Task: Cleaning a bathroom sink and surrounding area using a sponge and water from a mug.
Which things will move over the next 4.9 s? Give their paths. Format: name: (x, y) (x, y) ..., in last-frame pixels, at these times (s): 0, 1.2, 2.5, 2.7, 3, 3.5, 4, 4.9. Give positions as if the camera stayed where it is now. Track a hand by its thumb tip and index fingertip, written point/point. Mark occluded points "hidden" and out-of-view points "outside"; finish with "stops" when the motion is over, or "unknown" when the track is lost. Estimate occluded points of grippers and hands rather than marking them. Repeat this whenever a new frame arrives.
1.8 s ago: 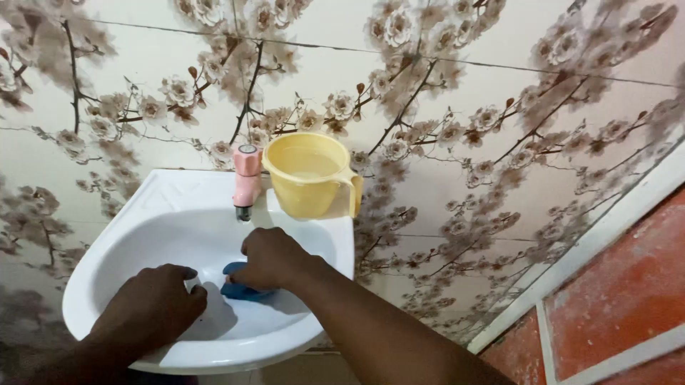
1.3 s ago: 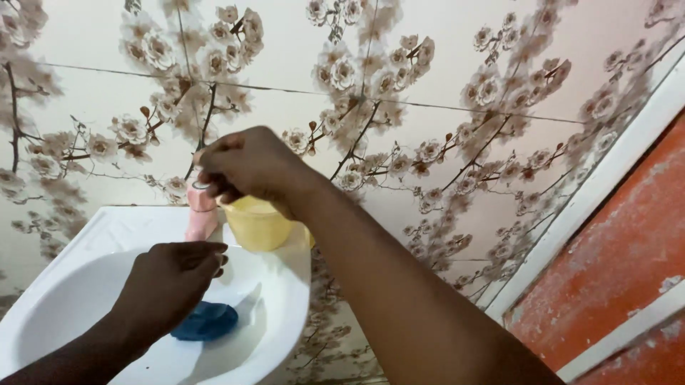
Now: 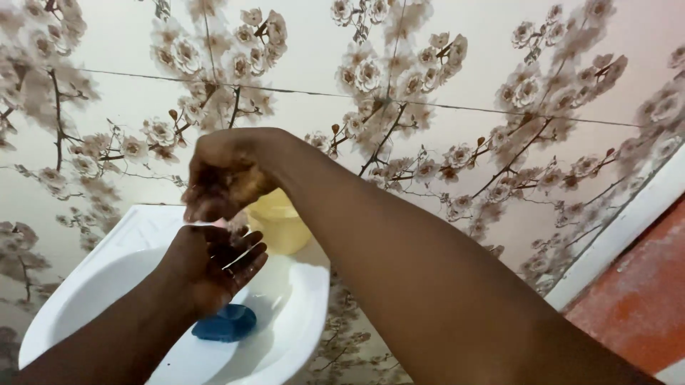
blue sponge: (225, 323) (225, 323) (229, 304) (222, 322) (222, 336) (232, 320) (228, 344) (229, 322)
pink tap knob: (217, 217) hidden (238, 202) stops
left hand: (229, 234)/(243, 231) (230, 264)/(249, 262) (176, 329)/(182, 330) (176, 335)/(180, 334) (177, 341)/(181, 338) stops
right hand: (190, 185)/(185, 203) (199, 189)/(201, 202) (243, 307)/(248, 296) (229, 358)/(239, 333) (225, 366)/(243, 346) (249, 320)/(255, 307) (222, 369)/(225, 343) (216, 349)/(245, 325)

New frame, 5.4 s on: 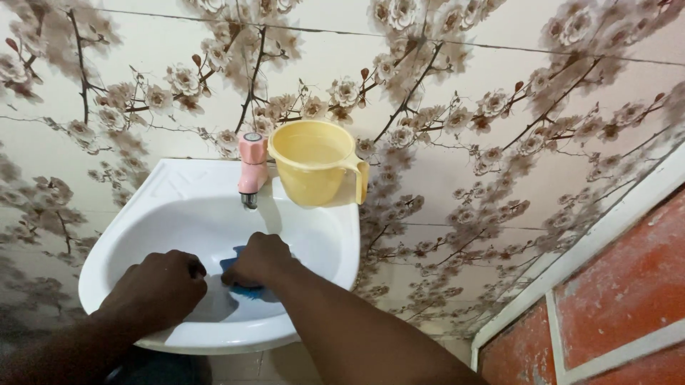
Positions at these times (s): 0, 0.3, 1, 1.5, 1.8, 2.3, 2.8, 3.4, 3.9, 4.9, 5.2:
yellow plastic mug: (312, 163) (312, 163) (312, 163) (312, 163) (308, 160) (302, 156) (249, 155) (248, 155) (240, 145) (241, 141) (251, 148)
left hand: (200, 285)/(199, 285) (199, 287)/(199, 287) (201, 284)/(201, 283) (215, 274)/(215, 273) (260, 197)/(258, 220) (271, 166)/(278, 180) (210, 207)/(208, 185) (242, 185)/(220, 165) (225, 192)/(235, 179) (218, 198)/(225, 186) (224, 187)/(233, 182)
right hand: (231, 282)/(258, 260) (240, 290)/(258, 267) (267, 288)/(276, 265) (266, 237)/(288, 230) (300, 159)/(303, 195) (323, 153)/(311, 173) (268, 101)/(271, 140) (220, 95)/(231, 128) (207, 85)/(216, 120) (205, 88)/(232, 120) (216, 99)/(248, 125)

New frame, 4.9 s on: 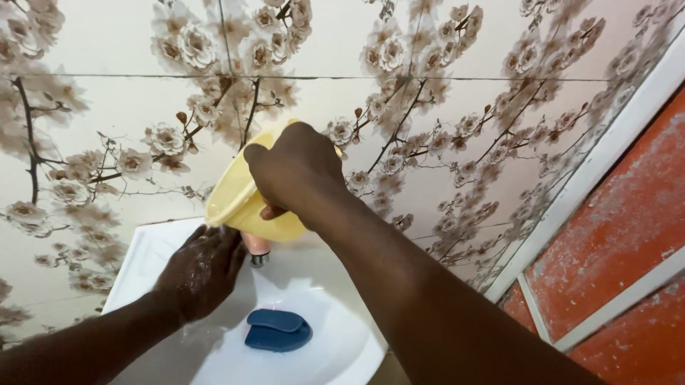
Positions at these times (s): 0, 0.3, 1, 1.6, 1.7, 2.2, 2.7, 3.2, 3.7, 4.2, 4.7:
yellow plastic mug: (262, 192) (272, 197) (224, 200) (227, 288) (234, 294) (323, 303) (282, 266) (200, 206) (201, 217) (182, 214) (180, 208)
left hand: (239, 255)/(239, 240) (239, 242)/(244, 234) (206, 258)/(183, 244) (213, 383)/(179, 344) outside/(204, 381) (287, 362)/(286, 352) (244, 359)/(240, 341) (231, 297)/(220, 313) (184, 244)/(184, 256) (157, 223)/(135, 241) (144, 215)/(134, 233)
right hand: (249, 148)/(271, 175) (258, 157)/(285, 177) (229, 158)/(251, 178) (235, 266)/(273, 290) (239, 273)/(279, 295) (329, 288)/(356, 291) (280, 236)/(302, 231) (249, 179)/(247, 194) (222, 202)/(219, 210) (203, 204)/(206, 212) (188, 197)/(186, 212)

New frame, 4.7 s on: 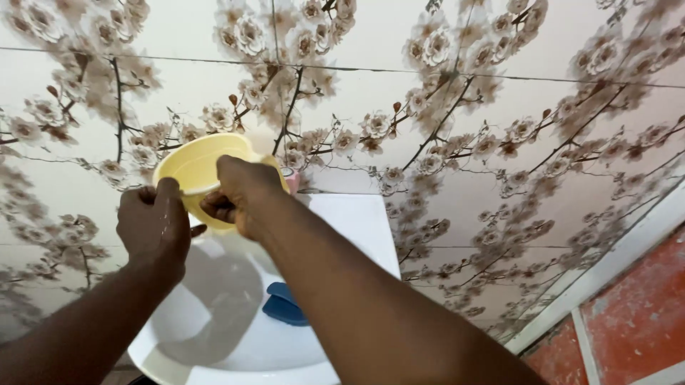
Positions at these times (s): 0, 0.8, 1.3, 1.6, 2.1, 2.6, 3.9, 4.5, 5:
blue sponge: (287, 305) (287, 305) (287, 305) (287, 305) (287, 305) (263, 313) (349, 196) (348, 193) (353, 212)
yellow plastic mug: (209, 180) (213, 188) (209, 189) (205, 192) (196, 190) (202, 190) stops
left hand: (173, 181)/(166, 195) (171, 180)/(180, 173) (177, 168)/(179, 182) (168, 188)/(171, 174) (138, 161)/(135, 162) (196, 270)/(198, 256) (328, 280)/(312, 240) (328, 286)/(307, 227) (333, 292)/(309, 228)
right hand: (212, 171)/(210, 183) (215, 190)/(227, 208) (201, 193)/(190, 183) (189, 191)/(180, 197) (203, 181)/(202, 225) (269, 326)/(275, 303) (346, 216)/(351, 182) (344, 206)/(338, 188) (343, 234)/(341, 192)

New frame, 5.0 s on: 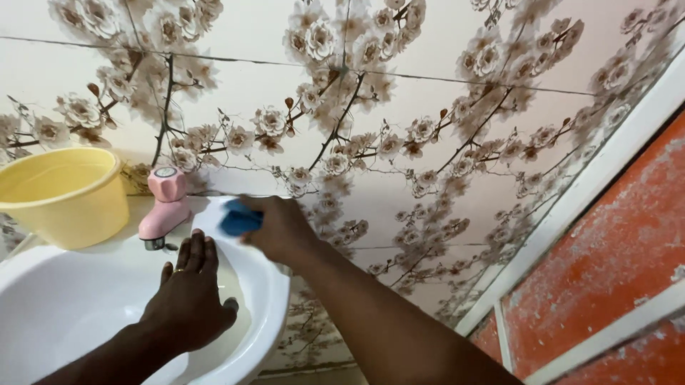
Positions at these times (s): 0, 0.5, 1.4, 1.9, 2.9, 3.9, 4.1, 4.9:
blue sponge: (241, 218) (232, 217) (201, 215) (210, 204) (266, 202) (226, 221) (233, 209) (205, 215)
right hand: (242, 242)/(242, 197) (234, 241)/(239, 216) (210, 236)/(208, 198) (213, 224)/(218, 197) (266, 221)/(272, 194) (230, 245)/(235, 206) (237, 231)/(248, 210) (207, 239)/(211, 204)

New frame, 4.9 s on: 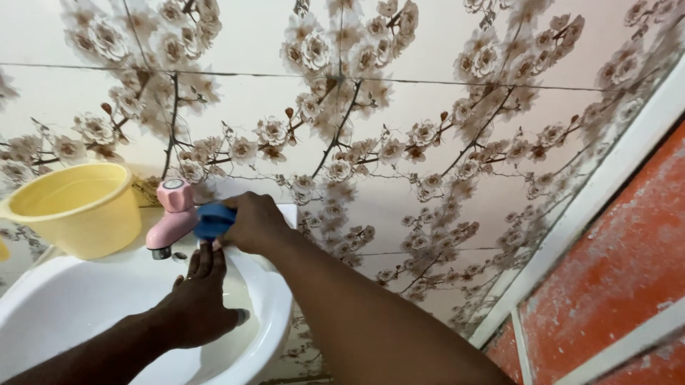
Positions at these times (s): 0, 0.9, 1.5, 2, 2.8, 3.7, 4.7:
blue sponge: (214, 221) (256, 221) (259, 213) (230, 216) (222, 219) (268, 212) (250, 218)
right hand: (217, 245)/(221, 211) (259, 245)/(265, 212) (257, 238)/(269, 210) (230, 237)/(243, 210) (223, 244)/(234, 211) (267, 235)/(282, 210) (251, 244)/(261, 212)

